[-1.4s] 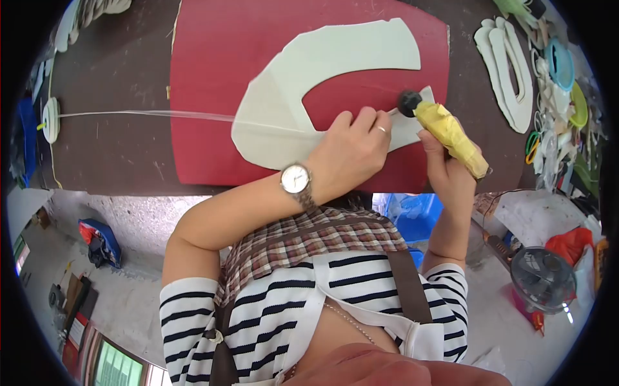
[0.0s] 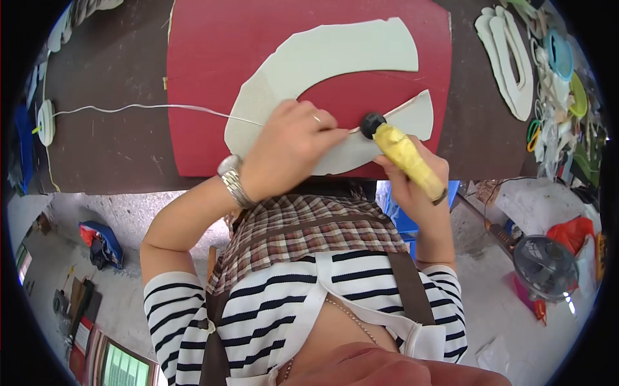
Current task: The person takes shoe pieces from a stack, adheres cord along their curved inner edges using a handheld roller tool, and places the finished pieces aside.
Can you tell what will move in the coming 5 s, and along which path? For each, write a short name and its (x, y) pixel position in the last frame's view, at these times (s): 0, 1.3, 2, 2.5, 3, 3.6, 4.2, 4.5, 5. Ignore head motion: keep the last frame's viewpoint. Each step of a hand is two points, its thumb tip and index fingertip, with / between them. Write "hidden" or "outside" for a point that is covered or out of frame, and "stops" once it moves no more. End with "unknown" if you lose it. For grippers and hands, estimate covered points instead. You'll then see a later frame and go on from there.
hammer with yellow-wrapped head: (404, 156) (428, 160) (443, 155) (437, 168) (426, 169) (419, 181) (421, 164) (476, 121) (465, 138)
white U-shaped shoe piece: (276, 87) (303, 105) (343, 114) (392, 161) (384, 164) (385, 164) (405, 127) (449, 73) (451, 79)
thin white cord: (179, 106) (194, 132) (227, 109) (227, 107) (203, 124) (197, 126) (173, 107) (204, 107) (202, 84)
left hand: (323, 149)/(343, 130) (354, 150)/(362, 135) (386, 148)/(398, 132) (373, 149)/(388, 132) (363, 157)/(374, 143) (351, 164)/(363, 151) (336, 146)/(359, 136) (398, 126)/(415, 109) (396, 116)/(415, 107)
right hand: (376, 162)/(392, 142) (389, 166)/(401, 139) (424, 157)/(432, 140) (418, 174)/(428, 149) (401, 175)/(415, 153) (390, 192)/(405, 159) (404, 173)/(411, 152) (456, 118)/(464, 114) (444, 138)/(455, 124)

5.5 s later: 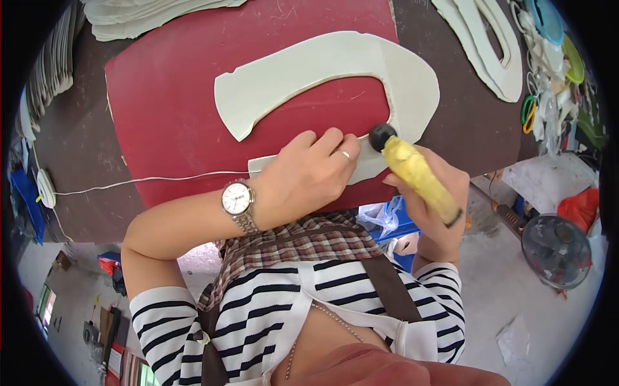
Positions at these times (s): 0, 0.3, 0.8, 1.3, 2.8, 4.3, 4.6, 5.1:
hammer with yellow-wrapped head: (416, 174) (468, 155) (431, 173) (366, 186) (486, 107) (489, 102) (492, 116) (452, 143)
white U-shaped shoe piece: (404, 89) (413, 59) (410, 65) (409, 57) (422, 52) (498, 49) stops
white U-shaped shoe piece: hidden hidden hidden hidden hidden hidden (229, 96) (206, 113)
thin white cord: (169, 179) (170, 177) (173, 179) (150, 179) (140, 177) hidden (124, 158) (165, 161)
left hand: (331, 167)/(351, 149) (346, 150)/(365, 137) (330, 172)/(350, 145) (291, 182)/(308, 154) (279, 155)/(296, 138) unknown
right hand: (382, 176)/(399, 151) (423, 158)/(436, 143) (380, 178)/(397, 157) (351, 195)/(356, 164) (484, 122)/(495, 114) (482, 106)/(495, 119) (471, 124)/(478, 120) (414, 150)/(425, 127)

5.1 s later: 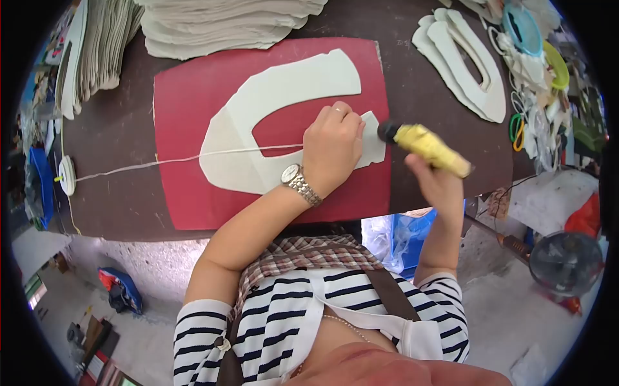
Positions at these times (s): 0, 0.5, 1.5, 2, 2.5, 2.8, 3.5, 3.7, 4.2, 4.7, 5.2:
hammer with yellow-wrapped head: (428, 148) (398, 121) (351, 171) (379, 181) (353, 203) (341, 209) (353, 199) (369, 204) (347, 221) (408, 191) (380, 213)
white U-shaped shoe piece: (237, 125) (240, 141) (223, 167) (260, 159) (246, 169) (242, 176) (267, 167) (267, 167) (266, 171) (359, 202) (346, 206)
thin white cord: (198, 156) (196, 169) (165, 187) (188, 181) (177, 169) (173, 171) (180, 207) (183, 206) (171, 209) (204, 185) (198, 188)
left hand: (362, 123)/(356, 121) (336, 154)/(342, 134) (293, 190)/(302, 169) (319, 192)/(332, 168) (288, 212)/(304, 195) (280, 216)/(290, 207) (303, 209)/(311, 192) (303, 212)/(311, 193) (292, 212)/(299, 204) (334, 202)/(346, 183) (326, 199)/(332, 185)
right hand: (397, 157)/(405, 138) (369, 129)/(380, 118) (326, 182)/(335, 168) (353, 185)/(364, 174) (326, 213)/(338, 198) (311, 217)/(319, 197) (326, 203)/(338, 189) (332, 212)/(344, 196) (325, 224)/(333, 206) (379, 198)/(390, 174) (353, 216)/(364, 199)

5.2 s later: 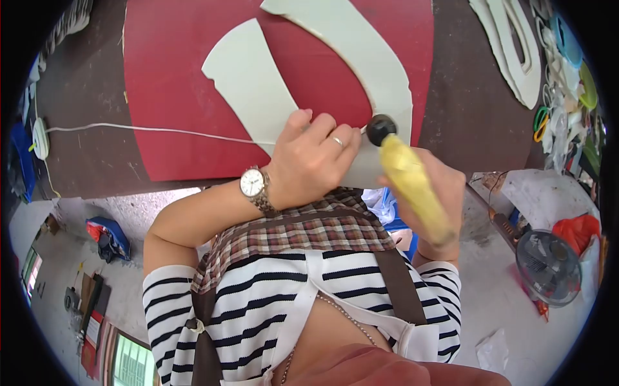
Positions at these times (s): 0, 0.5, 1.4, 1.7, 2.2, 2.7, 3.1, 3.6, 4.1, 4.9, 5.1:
hammer with yellow-wrapped head: (411, 181) (403, 189) (356, 203) (385, 166) (468, 90) (475, 108) (479, 108) (465, 125) (391, 120) (332, 108) (349, 127)
white U-shaped shoe piece: (368, 162) (360, 166) (364, 144) (370, 97) (417, 25) (431, 26) (435, 29) (449, 39) (420, 20) (390, 5) (403, 16)
thin white cord: (174, 131) (163, 142) (104, 126) (94, 127) (163, 90) (157, 94) (168, 84) (180, 83) (140, 97) (123, 96) (124, 96)
left hand: (342, 149)/(354, 133) (325, 162)/(337, 146) (280, 158)/(297, 144) (295, 142)/(313, 130) (358, 95)/(377, 77) (362, 97)/(385, 74) (361, 92)/(380, 81) (348, 109)/(373, 88) (297, 115)/(317, 85) (236, 120)/(254, 98) (232, 114)/(251, 93)
right hand: (376, 177)/(395, 159) (362, 188)/(378, 168) (347, 210)/(352, 184) (359, 174)/(367, 146) (425, 83)/(437, 68) (431, 96)/(448, 85) (443, 100)/(453, 93) (418, 119)/(431, 103) (363, 119)/(372, 99) (299, 134)/(303, 81) (341, 127)/(334, 87)

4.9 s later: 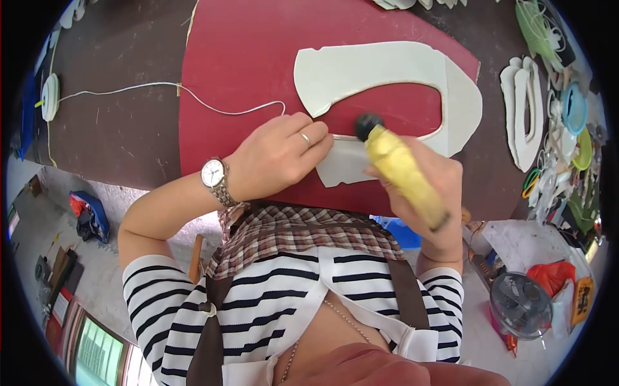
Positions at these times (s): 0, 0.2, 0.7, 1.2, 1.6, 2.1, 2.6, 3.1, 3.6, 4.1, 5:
hammer with yellow-wrapped head: (401, 172) (401, 183) (501, 179) (501, 179) (501, 179) (504, 165) (494, 199) (490, 194) (497, 204) (492, 199) (498, 219)
white U-shaped shoe piece: (458, 96) (456, 102) (489, 119) (470, 117) (528, 135) (526, 129) stops
white U-shaped shoe piece: hidden hidden hidden hidden hidden hidden hidden hidden (456, 7) (421, 19) (349, 98)
white U-shaped shoe piece: hidden hidden hidden hidden hidden hidden hidden hidden hidden (440, 91) (398, 17)
thin white cord: (184, 88) (191, 90) (220, 94) (190, 20) outside outside (101, 17) (89, 41) (188, 25) (163, 60) (171, 76)
left hand: (303, 152)/(329, 138) (302, 146)/(329, 134) (388, 142)/(399, 138) (424, 35)/(437, 36) unknown
right hand: (369, 184)/(386, 144) (393, 180)/(400, 150) (411, 171)/(430, 155) (470, 101)/(479, 92) (559, 142)/(563, 154) (495, 168)/(501, 174) (477, 190)/(481, 186) (475, 185)/(476, 177) (480, 194)/(485, 185) (470, 189)/(476, 179) (475, 211)/(483, 199)

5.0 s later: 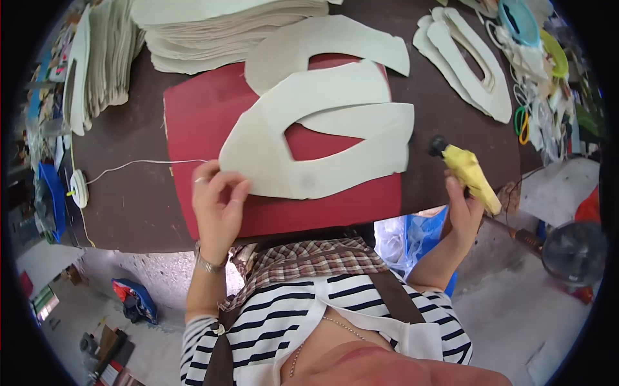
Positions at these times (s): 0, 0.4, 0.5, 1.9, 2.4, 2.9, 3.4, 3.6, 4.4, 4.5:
hammer with yellow-wrapped head: (467, 174) (412, 182) (430, 169) (356, 157) (363, 169) (348, 185) (367, 163) (356, 183) (311, 216) (306, 207)
white U-shaped shoe piece: (269, 140) (262, 140) (263, 142) (258, 153) (252, 155) (249, 169) (278, 162) (271, 167) (255, 181) (259, 182)
thin white cord: (155, 162) (222, 166) (225, 156) (208, 172) (205, 176) (197, 190) (211, 196) (199, 193) (177, 197) (188, 218)
left hand: (236, 176)/(233, 174) (373, 144)/(372, 141) (382, 137)/(380, 134) (360, 162)/(363, 147) (337, 178)/(344, 157) (313, 203)/(324, 180) (339, 187)/(345, 165) (324, 194)/(333, 178) (303, 216)/(307, 197) (309, 207)/(311, 184)
right hand: (444, 180)/(450, 165) (396, 193)/(401, 176) (413, 178)/(417, 161) (379, 164)/(390, 145) (369, 179)/(376, 159) (344, 197)/(351, 175) (365, 175)/(376, 159) (355, 193)/(364, 173) (338, 221)/(334, 200) (331, 209)/(335, 194)

